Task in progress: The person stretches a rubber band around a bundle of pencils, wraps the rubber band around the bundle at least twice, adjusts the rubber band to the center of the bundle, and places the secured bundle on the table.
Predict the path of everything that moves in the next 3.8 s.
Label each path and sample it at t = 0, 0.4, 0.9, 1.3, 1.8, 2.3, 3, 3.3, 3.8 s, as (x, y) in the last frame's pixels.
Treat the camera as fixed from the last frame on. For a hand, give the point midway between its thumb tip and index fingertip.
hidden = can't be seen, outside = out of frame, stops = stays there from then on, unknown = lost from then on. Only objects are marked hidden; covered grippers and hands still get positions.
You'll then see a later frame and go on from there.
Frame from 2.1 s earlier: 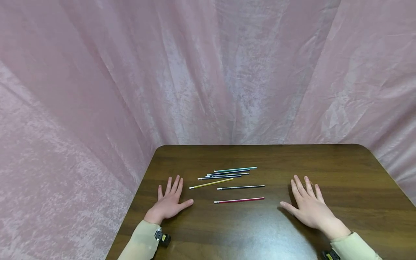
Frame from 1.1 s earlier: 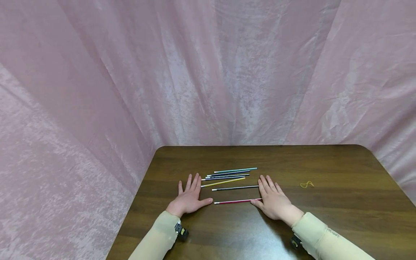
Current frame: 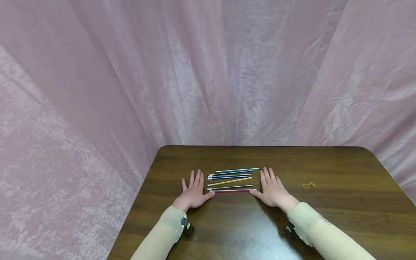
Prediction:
left hand: (207, 181) (207, 175) (213, 174) (215, 174) (214, 173) (225, 175) (227, 177) stops

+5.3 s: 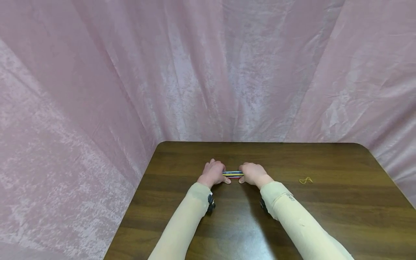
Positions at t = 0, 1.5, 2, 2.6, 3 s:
left hand: (225, 178) (224, 168) (225, 170) (222, 169) (220, 168)
right hand: (238, 178) (239, 171) (239, 169) (244, 167) (252, 166)

